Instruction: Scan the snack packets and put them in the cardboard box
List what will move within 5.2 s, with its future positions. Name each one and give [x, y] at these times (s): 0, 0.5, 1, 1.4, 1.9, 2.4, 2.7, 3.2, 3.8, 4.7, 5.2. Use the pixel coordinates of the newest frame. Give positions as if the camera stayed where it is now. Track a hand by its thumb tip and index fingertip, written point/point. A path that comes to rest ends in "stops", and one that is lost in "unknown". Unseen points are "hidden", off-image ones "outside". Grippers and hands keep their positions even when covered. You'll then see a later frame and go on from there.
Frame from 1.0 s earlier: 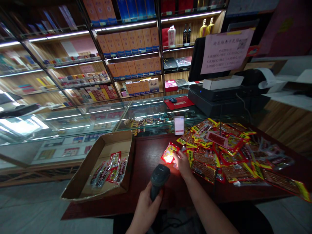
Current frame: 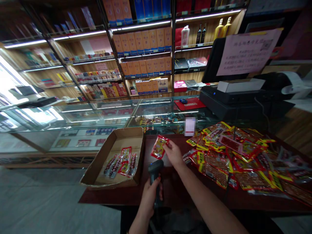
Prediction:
dark handheld barcode scanner: [155, 173] [156, 171] [157, 171] [158, 172] [167, 179] [166, 181] [166, 183] [166, 186] [159, 183] [158, 181] [161, 181]
small red snack packet: [159, 147] [126, 170] [126, 170] [126, 170] [126, 170] [126, 170] [126, 170] [126, 170] [126, 170] hidden hidden
long yellow-ended snack packet: [214, 174] [214, 174] [210, 172] [186, 152] [178, 155] [179, 165] [178, 165] [178, 165] [165, 155] [127, 173] [127, 173]
long yellow-ended snack packet: [214, 161] [214, 161] [214, 161] [214, 161] [214, 161] [214, 161] [214, 161] [214, 161] [214, 161] [209, 159] [202, 157]
left hand: [160, 176]/[159, 176] [162, 177]/[160, 177] [163, 177]/[161, 177] [165, 179]/[163, 178] [172, 192]/[168, 186] [174, 193]/[169, 190] [174, 196]/[169, 191] [174, 199]/[168, 196] [166, 189]/[163, 194] [164, 187]/[163, 188] [168, 191]/[166, 191]
right hand: [162, 145]/[161, 143] [163, 153]/[160, 147] [211, 175]/[211, 167] [188, 151]/[187, 148] [183, 160]/[182, 148] [185, 164]/[178, 157] [185, 165]/[177, 158] [184, 166]/[176, 159] [170, 159]/[166, 148] [214, 166]/[209, 153] [201, 154]/[198, 152]

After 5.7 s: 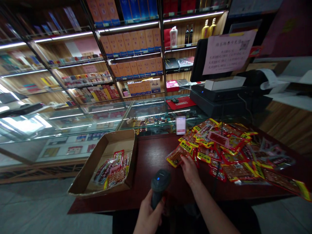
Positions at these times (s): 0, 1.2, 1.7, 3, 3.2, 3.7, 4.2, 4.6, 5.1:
dark handheld barcode scanner: [159, 185] [154, 185] [161, 185] [151, 182] [152, 183] [162, 183] [162, 181] [152, 185] [155, 177]
long yellow-ended snack packet: [179, 153] [168, 158] [167, 160] [112, 165] stops
small red snack packet: [189, 159] [189, 159] [189, 159] [185, 158] [178, 154] [176, 157] [175, 156] [132, 159] [119, 158]
left hand: [166, 196]/[163, 195] [163, 197]/[159, 199] [167, 200]/[165, 200] [155, 188]/[155, 188] [157, 190]/[157, 191] [168, 197]/[166, 193] [166, 195]/[166, 193] [160, 185]/[158, 189] [160, 185]/[159, 184]
right hand: [182, 156]/[180, 153] [174, 166]/[171, 157] [175, 167]/[170, 157] [185, 160]/[185, 152] [180, 154]/[180, 154] [180, 155]/[179, 157] [180, 155]/[180, 157] [132, 156]/[130, 155] [180, 155]/[171, 146]

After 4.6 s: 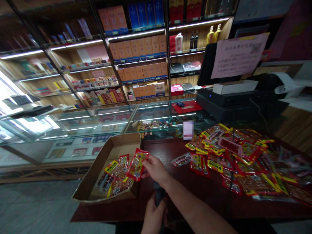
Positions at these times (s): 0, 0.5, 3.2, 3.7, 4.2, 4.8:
dark handheld barcode scanner: [159, 194] [162, 185] hidden hidden hidden [174, 186]
small red snack packet: [137, 164] [125, 161] stops
small red snack packet: [197, 162] hidden [194, 162] [186, 161] [188, 160] [185, 159]
right hand: [139, 161]/[137, 160] [188, 161]/[178, 151] [194, 163]/[195, 157] [187, 164]/[186, 153] [189, 158]/[187, 157] [188, 158]/[187, 157]

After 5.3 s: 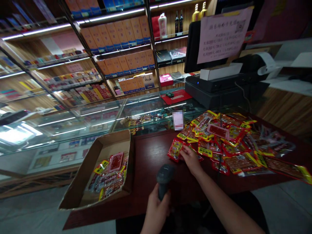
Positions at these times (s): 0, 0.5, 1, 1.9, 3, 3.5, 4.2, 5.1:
dark handheld barcode scanner: [165, 178] [159, 184] [160, 178] [165, 183] [165, 182] [164, 180] [161, 179] [161, 179]
small red snack packet: [176, 150] [115, 178] [109, 174] [109, 174] [109, 174] [109, 174] hidden hidden
small red snack packet: [196, 154] [196, 154] [190, 153] [176, 152] [175, 153] [177, 151] [111, 181] [111, 181]
long yellow-ended snack packet: [207, 148] [207, 148] [207, 148] [207, 148] [207, 148] [207, 148] [207, 148] [185, 166]
left hand: [171, 191]/[169, 192] [165, 186]/[164, 187] [167, 185]/[165, 186] [172, 194]/[170, 196] [171, 192]/[170, 192] [170, 191]/[168, 188] [167, 188]/[165, 189] [167, 189]/[165, 190]
right hand: [180, 149]/[179, 148] [129, 165]/[126, 157] [191, 155]/[192, 148] [176, 151]/[175, 151] [176, 151]/[175, 153] [177, 148]/[176, 150] [183, 148]/[183, 142] [184, 168]/[186, 147]

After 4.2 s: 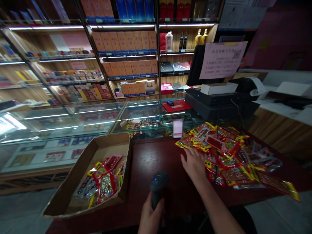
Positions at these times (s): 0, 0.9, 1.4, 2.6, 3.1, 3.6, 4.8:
dark handheld barcode scanner: [158, 186] [158, 186] [159, 186] [162, 185] [151, 193] [154, 183] [164, 195]
long yellow-ended snack packet: [205, 160] [183, 174] [179, 170] [175, 159] [105, 186] [88, 199] [88, 199]
long yellow-ended snack packet: hidden hidden [184, 141] [184, 141] [184, 141] [181, 148] [176, 160]
left hand: [164, 196]/[162, 197] [165, 197]/[161, 198] [165, 197]/[162, 199] [169, 199]/[166, 200] [160, 192]/[157, 194] [160, 192]/[158, 190] [170, 210]/[168, 205]
right hand: [182, 155]/[182, 149] [181, 176]/[184, 155] [182, 163]/[182, 158] [180, 163]/[180, 159] [124, 163]/[124, 155] [172, 157]/[177, 150] [182, 173]/[177, 158]

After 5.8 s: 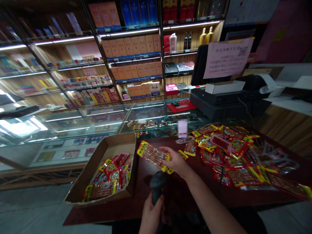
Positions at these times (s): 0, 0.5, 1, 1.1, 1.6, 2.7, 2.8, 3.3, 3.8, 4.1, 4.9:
dark handheld barcode scanner: [158, 185] [159, 183] [160, 184] [161, 183] [165, 186] [163, 183] [159, 182] [160, 182] [158, 184] [159, 184] [164, 187]
long yellow-ended snack packet: [154, 155] [109, 187] [109, 187] [109, 187] [109, 187] [109, 187] [109, 187] hidden hidden hidden hidden
long yellow-ended snack packet: [170, 167] [173, 163] [176, 166] [178, 167] [179, 159] [173, 155] [155, 155] [110, 181] stops
short yellow-ended snack packet: [191, 148] [191, 148] [191, 148] [191, 148] [191, 148] [191, 148] [191, 148] [189, 148] [178, 160] [177, 156] [178, 162]
left hand: [165, 193]/[163, 194] [165, 192]/[163, 192] [167, 192]/[164, 193] [168, 193]/[165, 193] [173, 198]/[169, 196] [170, 192]/[167, 193] [167, 190]/[164, 190] [167, 191]/[164, 191] [165, 194]/[164, 193] [167, 194]/[165, 194] [171, 199]/[169, 199]
right hand: [161, 163]/[159, 150] [172, 158]/[173, 148] [179, 171]/[178, 150] [181, 173]/[178, 157] [186, 169]/[183, 159] [179, 164]/[178, 153] [164, 165]/[163, 152] [178, 152]/[176, 147] [183, 166]/[176, 157] [186, 165]/[180, 154] [189, 171]/[180, 156]

